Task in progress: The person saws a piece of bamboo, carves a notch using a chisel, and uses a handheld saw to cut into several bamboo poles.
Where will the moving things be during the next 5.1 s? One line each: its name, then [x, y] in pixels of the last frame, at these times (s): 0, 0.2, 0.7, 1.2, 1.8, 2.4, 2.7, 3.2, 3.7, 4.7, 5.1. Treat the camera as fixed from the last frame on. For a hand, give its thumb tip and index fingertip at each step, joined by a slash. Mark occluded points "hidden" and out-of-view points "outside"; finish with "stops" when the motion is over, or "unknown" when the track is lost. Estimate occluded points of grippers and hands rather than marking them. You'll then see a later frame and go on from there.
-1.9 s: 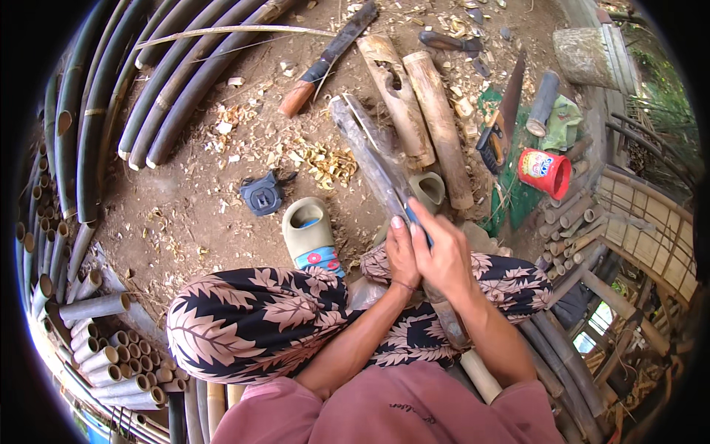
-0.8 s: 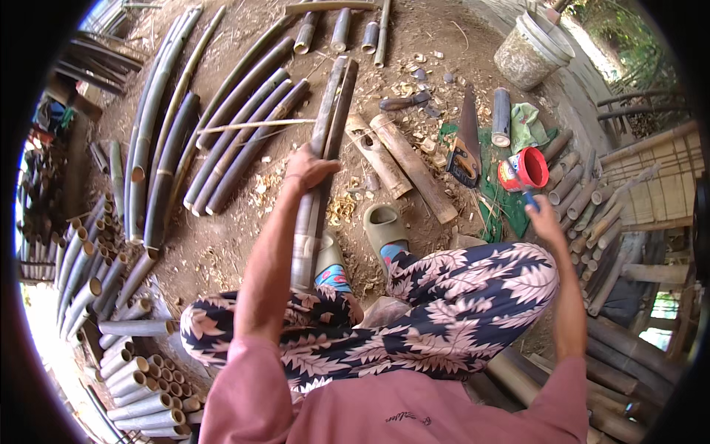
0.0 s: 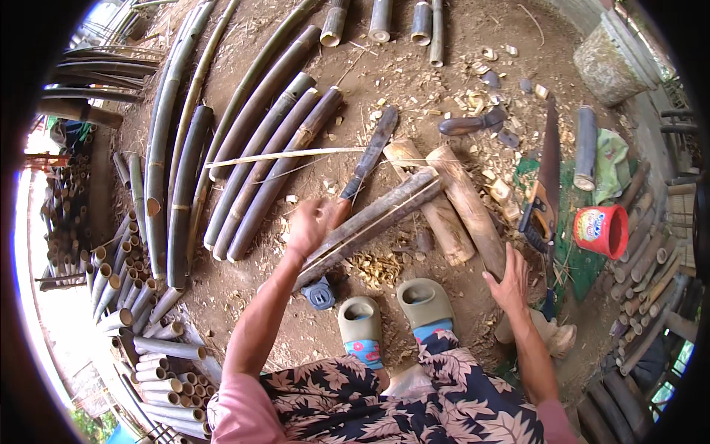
machete with wooden handle: [365, 166] [365, 166] [367, 164] [410, 155] [532, 286] [485, 281] [489, 283] [495, 274] [486, 279] [547, 249] [688, 203]
thin bamboo strip: [286, 154] [286, 154] [255, 158] [192, 217] [271, 257] [338, 239] [336, 238] [338, 241] [347, 237] [472, 119] [512, 103]
solid wooden log: [472, 211] [478, 223] [489, 236] stops
left hand: [329, 207]/[323, 196] [276, 160]/[289, 173] [263, 154]/[262, 154] [181, 213]/[182, 206] [297, 237]/[292, 228] [361, 232]/[352, 228] [350, 233]/[342, 230] [351, 234]/[339, 232] [359, 232]/[348, 231] [472, 150]/[471, 144] [483, 157]/[483, 151]
right hand: [494, 276]/[515, 249] [498, 279]/[518, 253] [331, 220]/[339, 201] [405, 171]/[426, 144] [526, 334]/[540, 317] [488, 322]/[497, 312] [492, 327]/[501, 313] [494, 322]/[504, 311] [496, 315]/[506, 309] [537, 301]/[536, 294] [645, 311]/[683, 273]

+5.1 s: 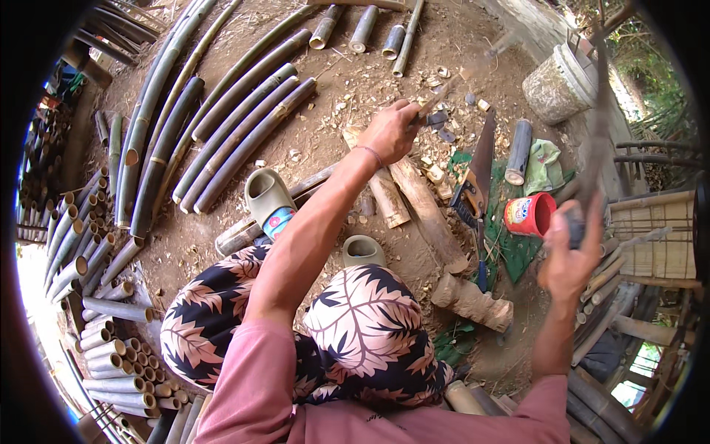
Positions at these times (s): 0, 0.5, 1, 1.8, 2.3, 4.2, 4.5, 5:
split bamboo tube: [300, 191] [300, 191] [300, 191] [300, 191] [300, 191] [315, 152] [297, 175] [294, 166]
machete with wooden handle: [595, 155] [600, 152] [576, 155] [569, 142] [536, 127] [443, 192] stops
thin bamboo strip: [444, 92] [455, 96] [454, 103] [442, 105] [431, 103] [480, 156] [465, 179] [456, 151]
hand saw: [478, 170] [478, 170] [478, 170] [478, 170] [478, 170] [444, 237] [438, 236] [430, 227]
left hand: [418, 124]/[419, 120] [427, 124]/[420, 123] [417, 135]/[412, 133] [408, 136]/[408, 132] [408, 141]/[403, 123] [400, 169]/[369, 144] [388, 192]/[366, 163] [387, 186]/[374, 169]
right hand: [558, 221]/[588, 188] [596, 176]/[618, 134] [570, 182]/[577, 132] [562, 189]/[569, 142] [525, 186]/[540, 148] [470, 314]/[476, 289] [464, 309]/[469, 284] [457, 306]/[462, 278]

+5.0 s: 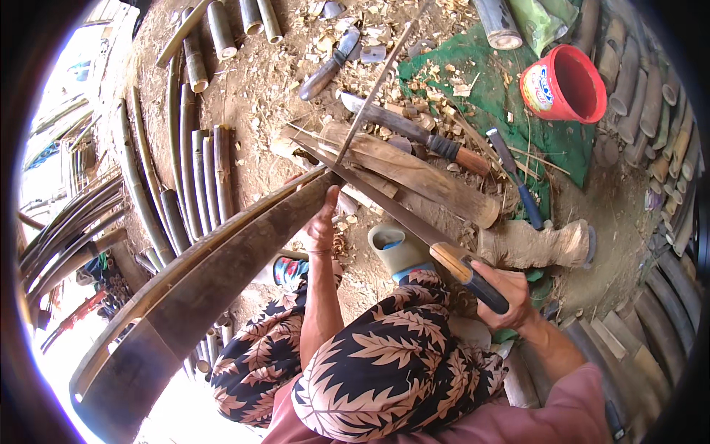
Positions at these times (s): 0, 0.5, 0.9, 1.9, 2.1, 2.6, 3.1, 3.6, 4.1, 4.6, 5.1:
split bamboo tube: [238, 250] [241, 254] [243, 258] [239, 249] [242, 251] [239, 251] [240, 257] [151, 237] [254, 249] [301, 215] [260, 267]
thin bamboo strip: [376, 83] [371, 95] [377, 98] [374, 105] [370, 109] [368, 109] [425, 119] [425, 119] [425, 119] [425, 114] [245, 214]
hand saw: [402, 215] [407, 219] [362, 186] [347, 175] [398, 215] [396, 212] [360, 191] [505, 114] [511, 111] stops
left hand: [335, 187]/[313, 175] [336, 190]/[302, 174] [337, 189]/[299, 172] [340, 187]/[315, 175] [337, 189]/[309, 174] [333, 189]/[304, 174] [338, 190]/[304, 175] [150, 237]/[125, 227] [263, 271]/[247, 241] [288, 240]/[294, 212] [292, 212]/[309, 191]
right hand: [486, 293]/[478, 260] [500, 299]/[491, 269] [445, 253]/[433, 219] [423, 240]/[412, 207] [481, 283]/[470, 252] [480, 282]/[468, 252] [448, 259]/[441, 227] [535, 215]/[540, 186] [555, 210]/[549, 177] [414, 118]/[423, 111] [341, 253]/[345, 235]

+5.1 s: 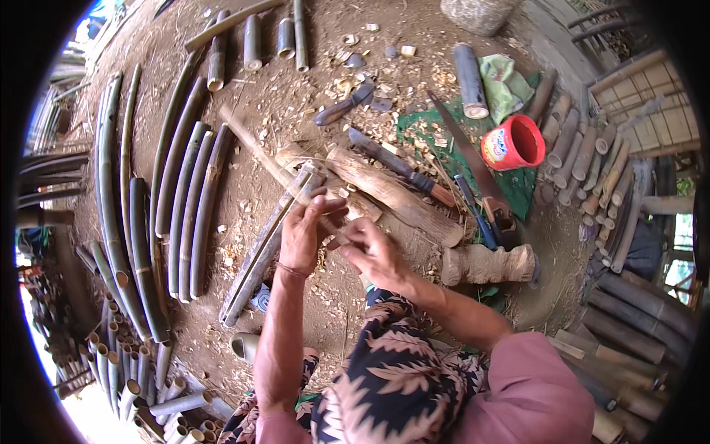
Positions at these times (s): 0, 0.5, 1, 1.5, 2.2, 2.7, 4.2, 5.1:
machete with wooden handle: [402, 166] [392, 160] [413, 232] [403, 228] [405, 230] [436, 211] [446, 77] [432, 135]
thin bamboo strip: [286, 180] [245, 239] [262, 234] [267, 240] [271, 240] [205, 201] [332, 113] [297, 160]
left hand: [316, 198]/[325, 190] [234, 221]/[248, 216] [273, 214]/[274, 217] [279, 223]/[280, 223] [284, 225]/[283, 226] [252, 189]/[252, 183] [329, 154]/[319, 157] [303, 179]/[286, 170]
right hand: [348, 244]/[351, 231] [420, 190]/[425, 167] [431, 275]/[437, 260] [419, 266]/[426, 252] [423, 270]/[432, 260] [440, 259]/[443, 251] [464, 163]/[430, 112] [451, 182]/[452, 149]

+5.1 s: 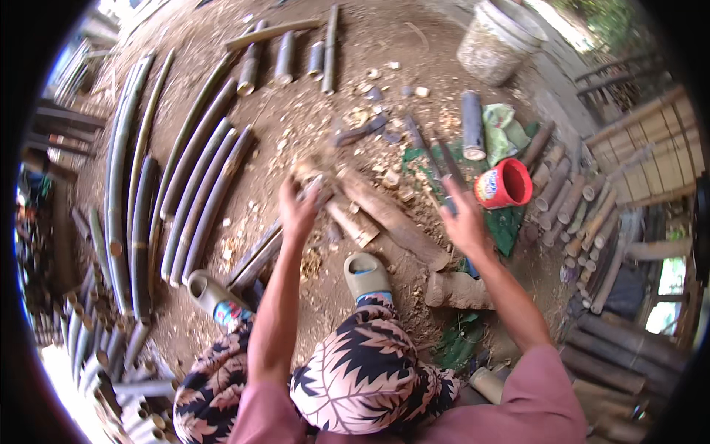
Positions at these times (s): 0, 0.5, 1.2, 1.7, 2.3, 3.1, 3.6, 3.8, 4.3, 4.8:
split bamboo tube: [270, 242] [267, 236] [238, 195] [251, 219] [253, 229] [255, 230] [247, 226] [238, 229] [234, 228] [308, 123]
machete with wooden handle: [433, 166] [425, 199] [425, 199] [425, 199] [425, 199] [425, 199] [425, 199] [425, 199] hidden hidden
thin bamboo strip: [311, 172] [295, 118] [401, 167] [397, 164] [389, 167] [388, 169] [397, 175] [403, 176] hidden hidden
hand saw: [453, 166] [464, 201] [502, 201] [401, 259] [385, 249] [372, 236] [370, 228] [408, 257] [421, 205] [400, 181]
left hand: [315, 189]/[300, 179] [227, 246]/[235, 243] [269, 183]/[239, 173] [290, 203]/[266, 194] [285, 208]/[264, 199] [289, 205]/[266, 198] [277, 208]/[261, 201] [254, 213]/[229, 208] [214, 207]/[222, 201] [282, 197]/[264, 194]
right hand: [444, 208]/[449, 179] [475, 262]/[488, 244] [502, 312]/[521, 272] [448, 325]/[450, 299] [426, 309]/[426, 285] [415, 298]/[415, 275] [402, 285]/[404, 262] [442, 322]/[450, 297] [407, 297]/[423, 255] [330, 187]/[337, 183]

